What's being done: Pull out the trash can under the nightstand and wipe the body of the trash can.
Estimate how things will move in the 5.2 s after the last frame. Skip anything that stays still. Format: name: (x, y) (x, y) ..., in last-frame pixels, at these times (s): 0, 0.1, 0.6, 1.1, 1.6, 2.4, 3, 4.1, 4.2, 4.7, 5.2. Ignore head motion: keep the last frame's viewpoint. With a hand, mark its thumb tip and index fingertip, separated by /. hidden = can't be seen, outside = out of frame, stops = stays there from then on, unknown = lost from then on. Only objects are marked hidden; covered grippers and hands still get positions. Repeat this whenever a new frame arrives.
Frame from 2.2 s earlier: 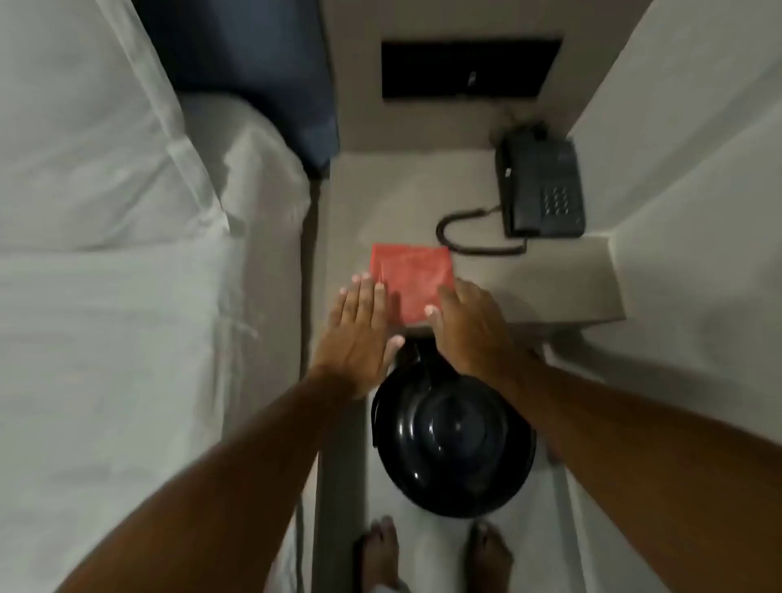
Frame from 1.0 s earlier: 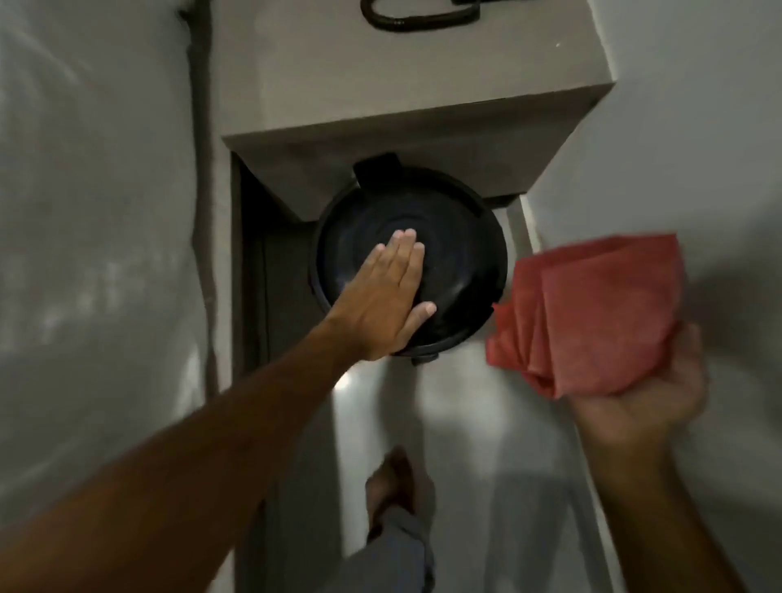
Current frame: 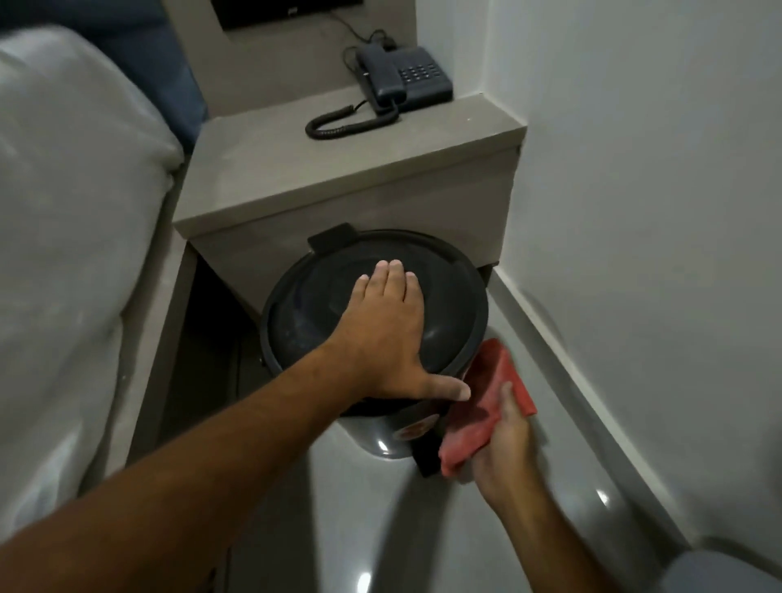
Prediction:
red folded rag: (483, 407) (486, 412) (533, 400) (534, 339) (449, 367) (387, 388) (390, 377) (388, 377) (391, 418) (475, 403) (519, 420)
black lidded pedal trash can: (376, 336) (374, 337) (392, 352) (370, 378) (356, 388) (384, 369) (372, 370) (379, 365) (380, 364) (368, 344) (378, 348)
left hand: (467, 389)/(411, 270) (478, 384)/(423, 268) (425, 366)/(390, 254) (306, 380)/(317, 275) (263, 405)/(290, 291) (322, 372)/(340, 281) (288, 396)/(323, 294) (338, 391)/(326, 281) (333, 396)/(324, 279) (440, 409)/(422, 299) (323, 439)/(322, 325)
right hand: (504, 381)/(476, 377) (510, 391)/(485, 383) (539, 385)/(543, 361) (512, 341)/(524, 302) (447, 347)/(435, 371) (319, 427)/(344, 361) (322, 388)/(358, 327) (324, 384)/(362, 332) (316, 433)/(366, 378) (517, 364)/(468, 354) (569, 397)/(520, 395)

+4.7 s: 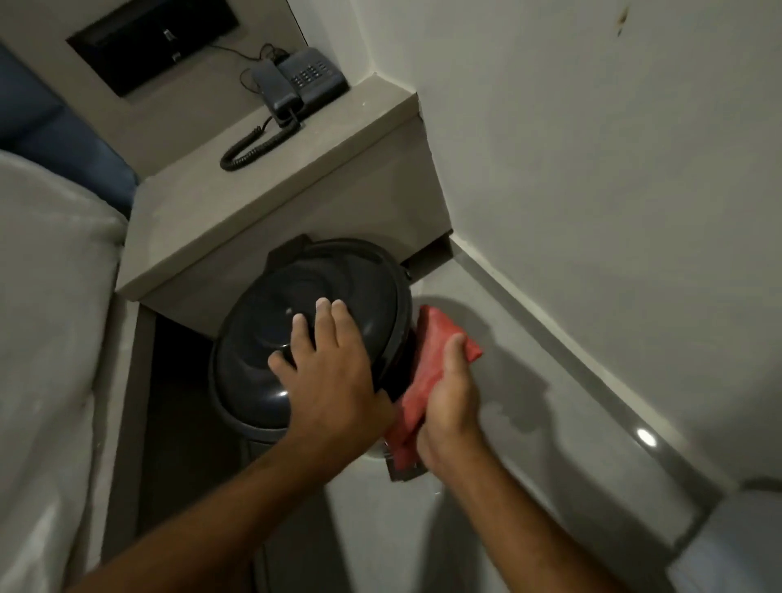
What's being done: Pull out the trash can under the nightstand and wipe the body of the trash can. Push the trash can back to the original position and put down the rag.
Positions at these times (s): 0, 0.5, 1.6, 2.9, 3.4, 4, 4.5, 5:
red folded rag: (425, 377) (490, 379) (461, 376) (417, 354) (377, 414) (427, 316) (433, 389) (337, 101)
black lidded pedal trash can: (320, 348) (339, 348) (354, 353) (343, 342) (346, 337) (354, 345) (345, 352) (371, 364)
left hand: (391, 391)/(342, 294) (286, 449)/(265, 344) (263, 390)/(256, 323) (256, 380)/(248, 295) (264, 370)/(260, 292) (264, 380)/(264, 301) (286, 466)/(282, 360) (220, 164)/(296, 248)
right hand: (452, 329)/(417, 331) (532, 344)/(494, 354) (454, 326)/(446, 336) (386, 379)/(391, 330) (348, 453)/(321, 422) (413, 291)/(401, 275) (444, 334)/(409, 333) outside/(304, 10)

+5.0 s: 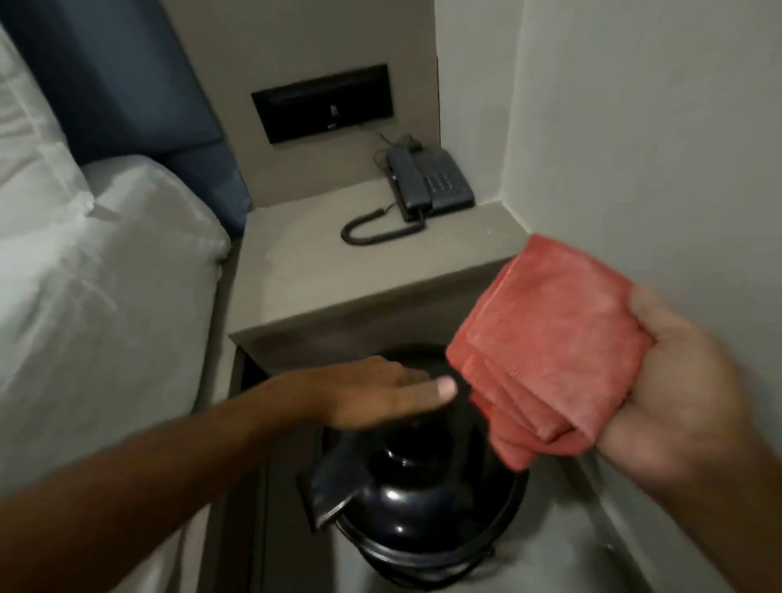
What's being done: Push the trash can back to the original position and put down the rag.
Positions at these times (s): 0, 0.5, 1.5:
red folded rag: (550, 348) outside (290, 233)
left hand: (459, 388)/(444, 407) outside (280, 263)/(272, 253)
right hand: (629, 282)/(549, 276) outside (291, 243)/(303, 243)

